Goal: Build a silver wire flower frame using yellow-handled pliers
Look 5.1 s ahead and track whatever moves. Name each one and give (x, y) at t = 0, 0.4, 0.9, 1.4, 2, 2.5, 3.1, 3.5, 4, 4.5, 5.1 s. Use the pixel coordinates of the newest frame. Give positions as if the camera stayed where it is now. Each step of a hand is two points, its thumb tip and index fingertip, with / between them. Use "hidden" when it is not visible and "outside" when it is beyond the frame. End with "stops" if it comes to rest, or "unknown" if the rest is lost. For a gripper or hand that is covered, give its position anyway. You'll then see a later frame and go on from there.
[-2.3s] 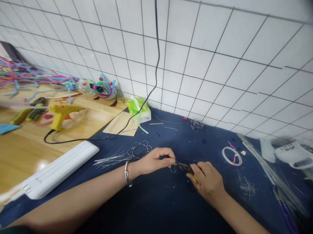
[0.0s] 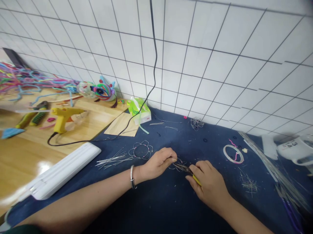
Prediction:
yellow-handled pliers: (191, 174) (192, 175) (192, 175) (193, 175) (193, 173) (191, 172) (191, 172) (192, 170) (195, 168) (198, 175) (192, 176)
silver wire flower frame: (177, 164) (177, 165) (177, 165) (179, 165) (178, 164) (176, 162) (176, 163) (176, 162) (179, 160) (181, 172) (174, 176)
left hand: (174, 158)/(175, 162) (176, 159)/(175, 163) (175, 160)/(176, 164) (177, 162)/(177, 165) (176, 160)/(176, 163) (176, 159)/(176, 162) (176, 160)/(176, 162) (175, 158)/(178, 158) (175, 161)/(175, 159) (179, 167)/(176, 167) (173, 172)/(174, 173)
right hand: (191, 176)/(190, 170) (191, 177)/(191, 172) (191, 178)/(192, 173) (192, 178)/(192, 175) (190, 176)/(190, 173) (190, 175)/(188, 171) (190, 174)/(188, 169) (190, 172)/(189, 170) (194, 171)/(192, 165) (197, 177)/(196, 170) (191, 179)/(189, 172)

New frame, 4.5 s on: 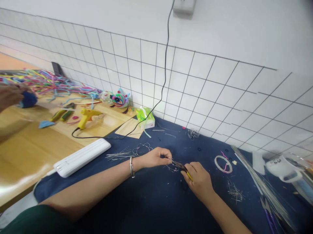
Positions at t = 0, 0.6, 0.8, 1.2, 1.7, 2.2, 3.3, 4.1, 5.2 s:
yellow-handled pliers: (186, 171) (182, 172) (181, 172) (181, 173) (181, 175) stops
silver wire flower frame: (173, 166) (167, 169) (167, 168) (164, 168) (162, 169) (165, 169) (165, 166) stops
left hand: (171, 161)/(170, 163) (167, 166)/(167, 167) stops
right hand: (185, 172)/(185, 167) (181, 174)/(179, 169) (180, 174)/(179, 170) (179, 175)/(179, 170) (178, 178)/(177, 172) (179, 179)/(178, 172) (182, 178)/(180, 172) stops

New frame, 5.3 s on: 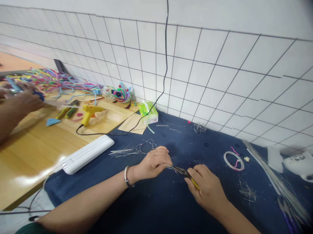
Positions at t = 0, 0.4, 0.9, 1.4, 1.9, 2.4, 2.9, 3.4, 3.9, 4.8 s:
yellow-handled pliers: (190, 177) (190, 177) (194, 169) (193, 166) stops
silver wire flower frame: (172, 168) (173, 168) (173, 167) (172, 173) (169, 174) (167, 178) (170, 174) (169, 175) (170, 175) (173, 173)
right hand: (189, 179)/(187, 173) (190, 179)/(188, 173) (192, 172)/(190, 167) (191, 170)/(189, 161) (175, 159)/(176, 165) (175, 161)/(175, 166) (176, 160)/(176, 164) (175, 164)/(175, 168) (176, 164)/(176, 168) (175, 164)/(174, 166)

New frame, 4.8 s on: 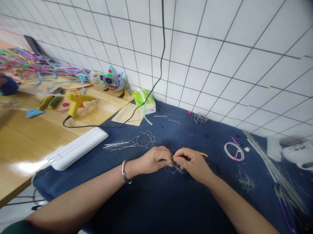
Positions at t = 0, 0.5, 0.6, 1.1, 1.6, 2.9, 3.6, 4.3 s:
silver wire flower frame: (174, 168) (172, 171) (172, 171) (171, 171) (172, 172) (171, 164) (167, 164) (162, 163)
left hand: (172, 163)/(172, 167) (173, 162)/(171, 162) (173, 161)/(171, 161) (172, 162)/(172, 162) (172, 165)/(171, 167) (173, 155)/(169, 151) (171, 155)/(170, 153) (165, 152)/(161, 150)
right hand: (176, 158)/(175, 161) (179, 156)/(176, 156) (179, 155)/(178, 156) (177, 157)/(180, 164) (175, 160)/(179, 166) (176, 155)/(176, 159) (174, 156)/(174, 159) (159, 147)/(160, 148)

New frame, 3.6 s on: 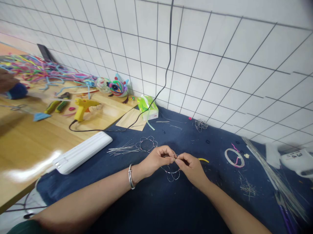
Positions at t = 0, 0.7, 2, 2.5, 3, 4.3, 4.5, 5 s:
silver wire flower frame: (171, 169) (168, 168) (169, 166) (167, 164) (166, 162) (168, 167) stops
left hand: (175, 160)/(174, 158) (171, 157)/(167, 155) (168, 153)/(163, 154) unknown
right hand: (178, 161)/(178, 164) (163, 152)/(164, 154) (155, 148)/(165, 153) (167, 157)/(163, 149) (155, 146)/(158, 148) (187, 150)/(179, 149) (186, 151)/(178, 149) (192, 144)/(187, 142)

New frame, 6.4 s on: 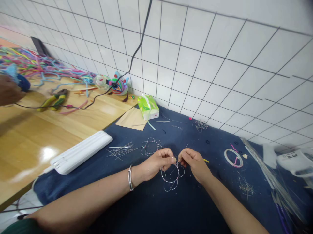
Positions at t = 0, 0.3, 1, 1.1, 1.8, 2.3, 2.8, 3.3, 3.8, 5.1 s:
yellow-handled pliers: (198, 163) (198, 163) (198, 163) (198, 163) (198, 163) (187, 166) (195, 158) (181, 152) (183, 153) (180, 155)
silver wire flower frame: (172, 175) (171, 175) (171, 175) (170, 173) (168, 166) (168, 166) (170, 164) (170, 166) (171, 169) (172, 177)
short silver wire piece: (181, 156) (183, 153) (180, 154) (179, 153) (173, 144) (175, 148) (168, 164) (171, 164) (173, 166) hidden
left hand: (176, 160)/(173, 160) (176, 162)/(174, 161) (176, 162)/(171, 161) (176, 161)/(170, 159) (172, 152)/(170, 150) (171, 153)/(171, 149) (171, 152)/(171, 150) (172, 154)/(171, 152) (174, 157)/(173, 152) (175, 166)/(176, 157)
right hand: (183, 153)/(180, 159) (184, 152)/(181, 158) (181, 154)/(179, 159) (183, 154)/(180, 157) (200, 167)/(197, 160) (188, 171)/(185, 161) (193, 161)/(191, 155) (179, 154)/(179, 155) stops

